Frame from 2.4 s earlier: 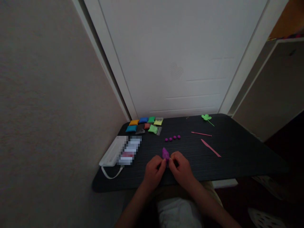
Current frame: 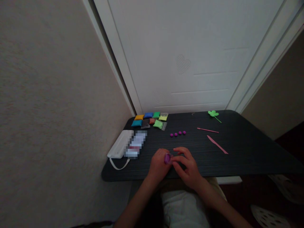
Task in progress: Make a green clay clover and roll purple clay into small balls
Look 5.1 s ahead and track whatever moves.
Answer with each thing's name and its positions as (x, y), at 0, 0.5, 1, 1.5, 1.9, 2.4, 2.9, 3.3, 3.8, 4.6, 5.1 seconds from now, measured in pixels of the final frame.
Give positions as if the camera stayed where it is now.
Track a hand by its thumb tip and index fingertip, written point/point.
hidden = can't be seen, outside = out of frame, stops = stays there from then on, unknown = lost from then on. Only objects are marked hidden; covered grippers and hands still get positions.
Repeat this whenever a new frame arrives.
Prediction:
small plastic bag of purple clay: (168, 159) (168, 158) (170, 155) (172, 151) (171, 156) (171, 156) (170, 156) (168, 156) (168, 156) (167, 152) (169, 153)
left hand: (171, 157)/(170, 157) (171, 156)/(169, 155) (170, 157)/(170, 151) (174, 156)/(170, 146) (173, 158)/(171, 153) (173, 160)/(171, 152) (173, 159)/(171, 152) (172, 160)/(170, 154) (171, 157)/(169, 154) (167, 149)/(169, 146) (173, 159)/(169, 144)
right hand: (176, 164)/(172, 161) (180, 160)/(176, 159) (175, 161)/(172, 160) (181, 151)/(180, 153) (183, 153)/(178, 155) (180, 161)/(176, 156) (178, 160)/(174, 156) (175, 160)/(172, 158) (174, 157)/(172, 157) (177, 158)/(175, 156) (180, 156)/(178, 156)

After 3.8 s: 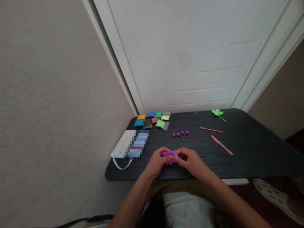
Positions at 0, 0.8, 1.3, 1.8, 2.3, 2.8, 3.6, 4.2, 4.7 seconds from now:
small plastic bag of purple clay: (170, 156) (169, 153) (171, 153) (172, 154) (171, 157) (172, 157) (168, 157) (164, 161) (177, 155)
left hand: (174, 157)/(171, 154) (169, 150)/(171, 146) (175, 160)/(171, 145) (174, 159)/(172, 147) (174, 159)/(173, 151) (172, 159)/(173, 153) (172, 155)/(172, 155) (169, 154)/(167, 162) (174, 154)/(179, 148)
right hand: (177, 158)/(174, 158) (179, 159)/(178, 157) (183, 157)/(180, 157) (179, 163)/(174, 162) (184, 159)/(181, 155) (184, 159)/(180, 156) (183, 158)/(178, 156) (184, 158)/(179, 156) (179, 157)/(177, 154)

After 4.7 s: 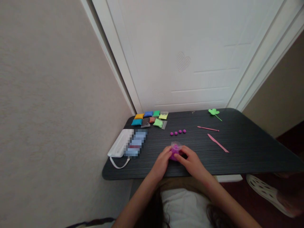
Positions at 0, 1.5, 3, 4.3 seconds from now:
small plastic bag of purple clay: (175, 153) (173, 159) (174, 160) (169, 158)
left hand: (171, 153)/(176, 146) (170, 153)/(169, 152) (175, 162)/(177, 159) (173, 161)/(172, 156)
right hand: (177, 155)/(175, 152) (177, 159)/(174, 161) (181, 162)/(178, 157) (183, 156)/(182, 156)

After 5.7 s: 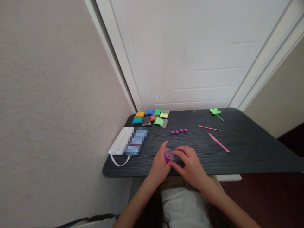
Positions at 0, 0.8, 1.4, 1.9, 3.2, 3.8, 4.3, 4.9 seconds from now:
left hand: (171, 158)/(167, 142) (176, 164)/(171, 147) (172, 160)/(172, 156) (173, 160)/(173, 155) (171, 157)/(172, 151) (172, 159)/(172, 151) (173, 161)/(173, 152) (174, 162)/(175, 153)
right hand: (175, 164)/(174, 155) (183, 156)/(184, 158) (183, 157)/(182, 158) (181, 161)/(173, 155) (181, 151)/(179, 151) (181, 152)/(178, 151) (179, 152)/(178, 153) (178, 154)/(175, 153)

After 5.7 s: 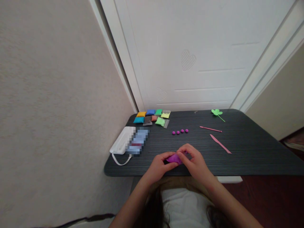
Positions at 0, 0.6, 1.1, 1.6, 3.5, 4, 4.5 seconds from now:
small plastic bag of purple clay: (174, 159) (174, 154) (158, 131) (160, 128) stops
small piece of purple clay: hidden hidden (187, 149) (189, 148) hidden hidden (187, 157)
left hand: (178, 165)/(179, 156) (174, 158)/(174, 151) (159, 131)/(155, 129) (162, 127)/(158, 122) unknown
right hand: (180, 153)/(178, 155) (185, 149)/(182, 148) (185, 153)/(185, 146) (189, 149)/(188, 149) (176, 170)/(175, 139) (186, 162)/(185, 133) (198, 157)/(195, 125)

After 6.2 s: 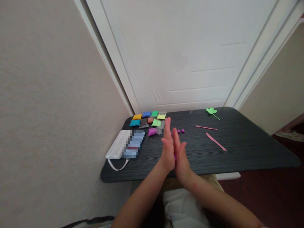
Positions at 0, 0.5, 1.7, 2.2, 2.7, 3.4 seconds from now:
small piece of purple clay: (175, 158) hidden (171, 148) stops
right hand: (187, 138)/(177, 125) (186, 134)/(179, 124) (178, 147)/(175, 139) (179, 142)/(175, 131) (177, 127)/(173, 118) (174, 125)/(171, 117)

